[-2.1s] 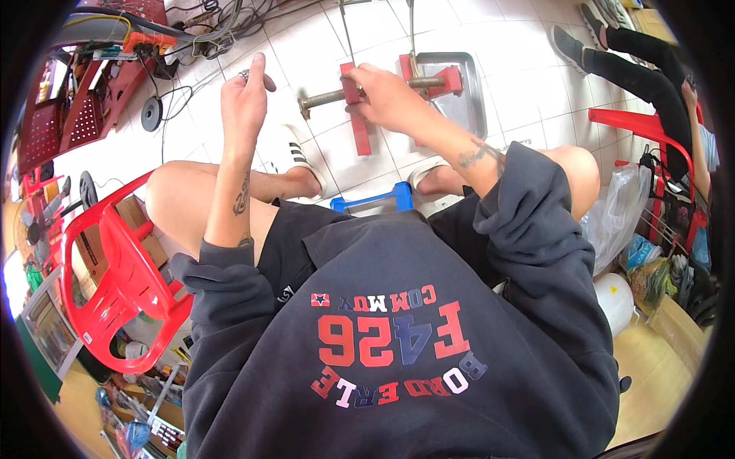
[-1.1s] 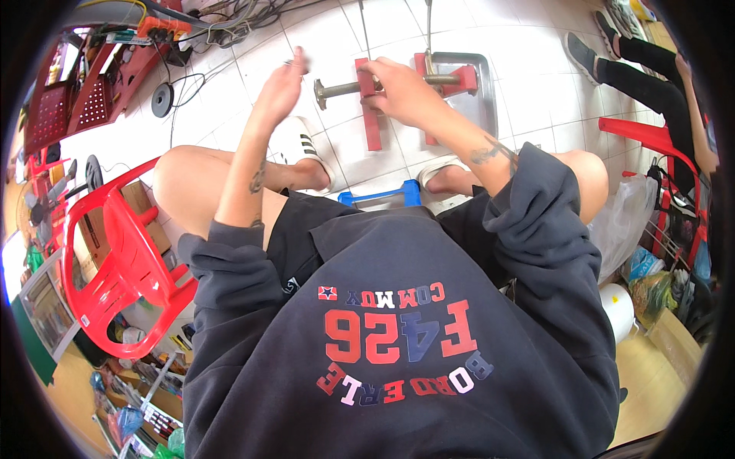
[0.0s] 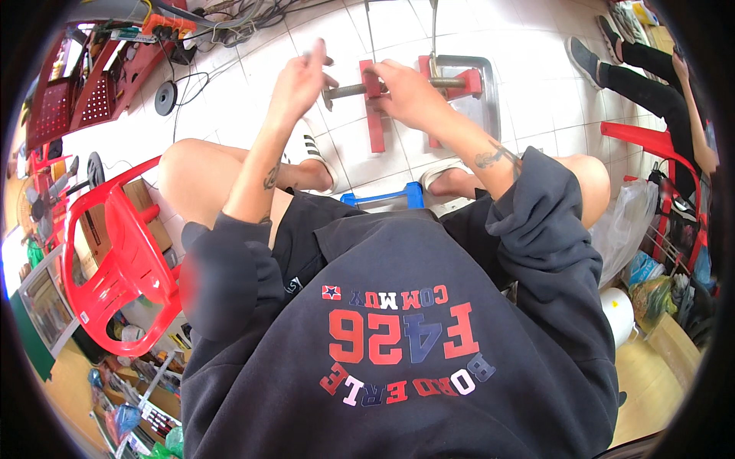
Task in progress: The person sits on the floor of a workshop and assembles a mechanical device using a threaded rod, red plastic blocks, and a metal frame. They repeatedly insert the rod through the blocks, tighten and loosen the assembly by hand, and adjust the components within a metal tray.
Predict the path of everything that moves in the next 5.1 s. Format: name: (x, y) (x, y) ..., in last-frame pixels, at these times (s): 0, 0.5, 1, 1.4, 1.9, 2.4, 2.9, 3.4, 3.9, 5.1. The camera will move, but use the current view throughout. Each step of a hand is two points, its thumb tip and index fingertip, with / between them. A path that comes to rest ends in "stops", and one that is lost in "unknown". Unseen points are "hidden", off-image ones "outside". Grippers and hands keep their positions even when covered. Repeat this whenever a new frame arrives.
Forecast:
left hand: (318, 40)/(322, 63) (337, 56)/(331, 83) (331, 61)/(329, 89) (311, 48)/(313, 68) (317, 46)/(312, 66) (329, 51)/(323, 71) (319, 38)/(314, 66) (311, 32)/(318, 53) (315, 34)/(316, 55) (332, 66)/(326, 86)
right hand: (371, 101)/(371, 78) (373, 101)/(371, 76) (374, 100)/(368, 72) (375, 100)/(369, 73) (373, 100)/(369, 73) (373, 100)/(371, 74) (372, 101)/(373, 76) (374, 101)/(371, 75) (372, 100)/(369, 72) (383, 77)/(387, 93)

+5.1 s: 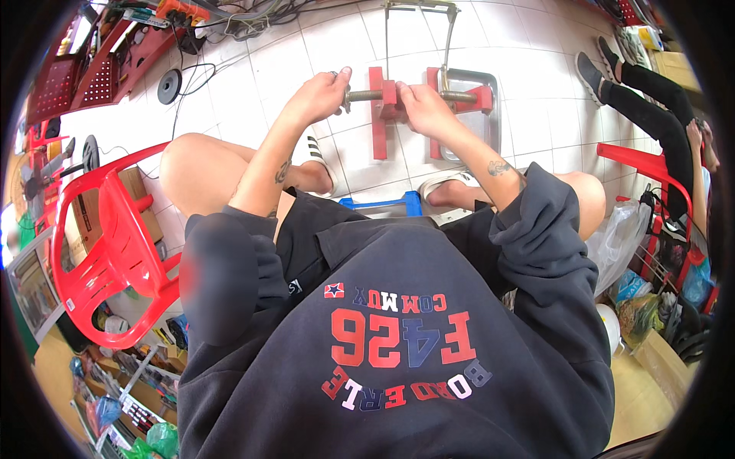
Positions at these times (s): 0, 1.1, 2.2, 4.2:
left hand: (347, 70)/(337, 90) (348, 54)/(338, 76) (354, 59)/(337, 80) (360, 65)/(338, 82)
right hand: (397, 86)/(398, 102) (402, 80)/(392, 95) (393, 87)/(393, 93) (403, 97)/(408, 69)

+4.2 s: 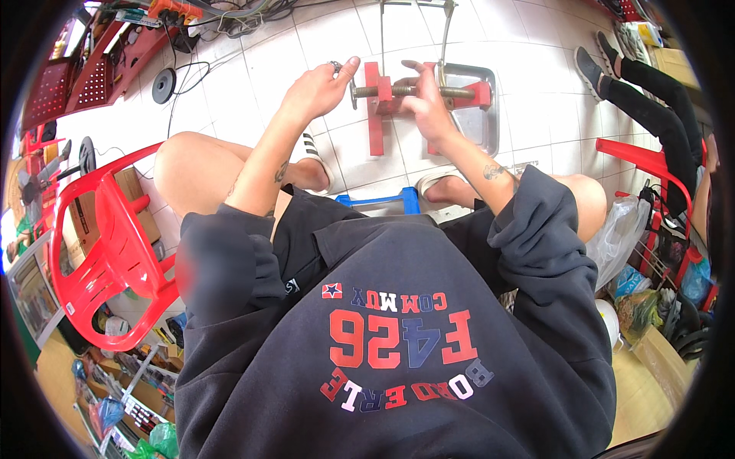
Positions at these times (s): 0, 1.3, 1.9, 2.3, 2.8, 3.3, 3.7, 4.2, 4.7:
left hand: (356, 61)/(334, 78) (363, 65)/(336, 85) (365, 67)/(338, 85) (368, 65)/(344, 86) stops

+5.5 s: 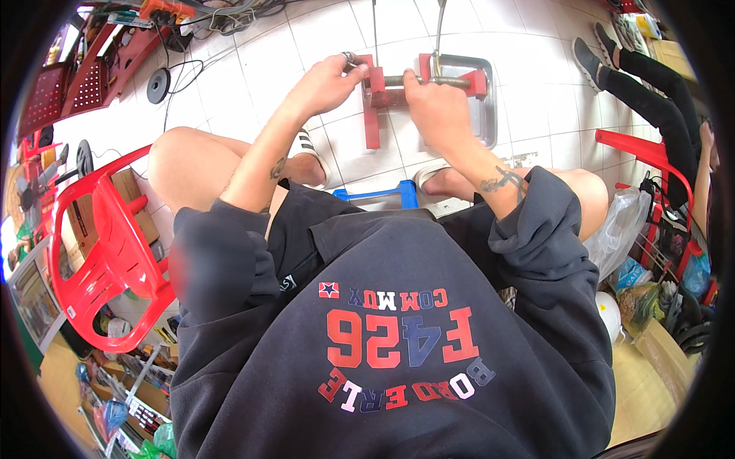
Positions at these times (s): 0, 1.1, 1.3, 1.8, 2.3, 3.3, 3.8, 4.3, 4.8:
left hand: (366, 65)/(359, 67) (320, 10)/(346, 30) (353, 41)/(350, 53) (349, 28)/(358, 43) (337, 18)/(352, 37) (353, 46)/(352, 58) (369, 82)/(361, 68) (373, 95)/(365, 65) (372, 104)/(366, 70)
right hand: (417, 94)/(414, 73) (402, 95)/(407, 80) (399, 96)/(407, 82) (400, 93)/(409, 82) (403, 93)/(411, 86) (401, 95)/(408, 84) (413, 86)/(414, 82) (401, 86)/(396, 80) (397, 91)/(397, 80)

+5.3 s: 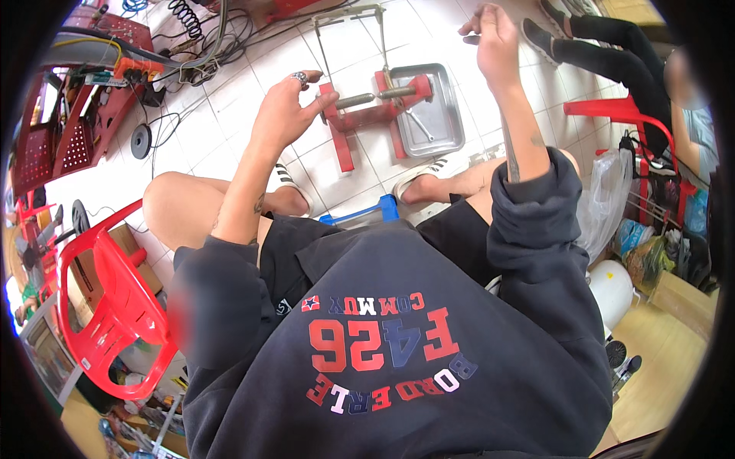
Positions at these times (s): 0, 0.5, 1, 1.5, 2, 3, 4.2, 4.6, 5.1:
threaded steel rod with end flange: (373, 98) (382, 95) (386, 95) (383, 93) (374, 97) (366, 110) (356, 108) (365, 106) (362, 106)
small metal wrench: (420, 126) (416, 124) (406, 119) (434, 72) (422, 83) (413, 90) hidden (420, 88) (423, 82)
left hand: (336, 97)/(319, 78) (359, 109)/(349, 104) (360, 110)/(363, 96) (387, 110)/(387, 84) (393, 103)/(391, 92) (398, 108)/(387, 107) (383, 110)/(380, 106) (400, 113)/(394, 106) (399, 104)/(395, 105)
right hand: (478, 11)/(469, 20) (421, 131)/(431, 123) (419, 124)/(417, 126) (430, 77)/(434, 85) (424, 75)/(421, 87) (417, 80)/(417, 110) (406, 82)/(404, 105) (421, 78)/(416, 107) (427, 78)/(425, 93)

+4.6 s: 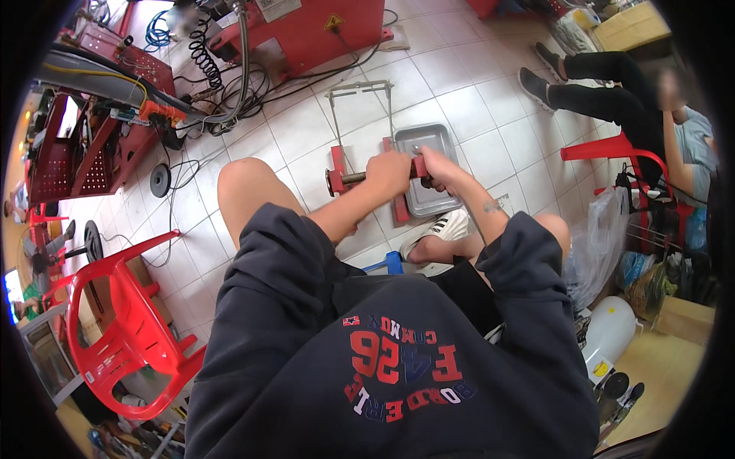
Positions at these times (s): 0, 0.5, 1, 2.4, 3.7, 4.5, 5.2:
threaded steel rod with end flange: (370, 174) (367, 174) (370, 172) (385, 169) stops
small metal wrench: (419, 154) (422, 148) hidden (428, 103) (405, 84) (401, 77) hidden
left hand: (401, 181)/(396, 174) (400, 173)/(397, 173) (401, 182)/(398, 178) (390, 170)/(386, 154) (374, 100)/(371, 78) (372, 91)/(365, 80) (380, 95)/(365, 83)
right hand: (420, 147)/(415, 174) (425, 147)/(424, 160) (413, 137)/(416, 173) (430, 112)/(429, 102) (402, 66)/(410, 71) (406, 48)/(411, 53) (397, 47)/(396, 47)

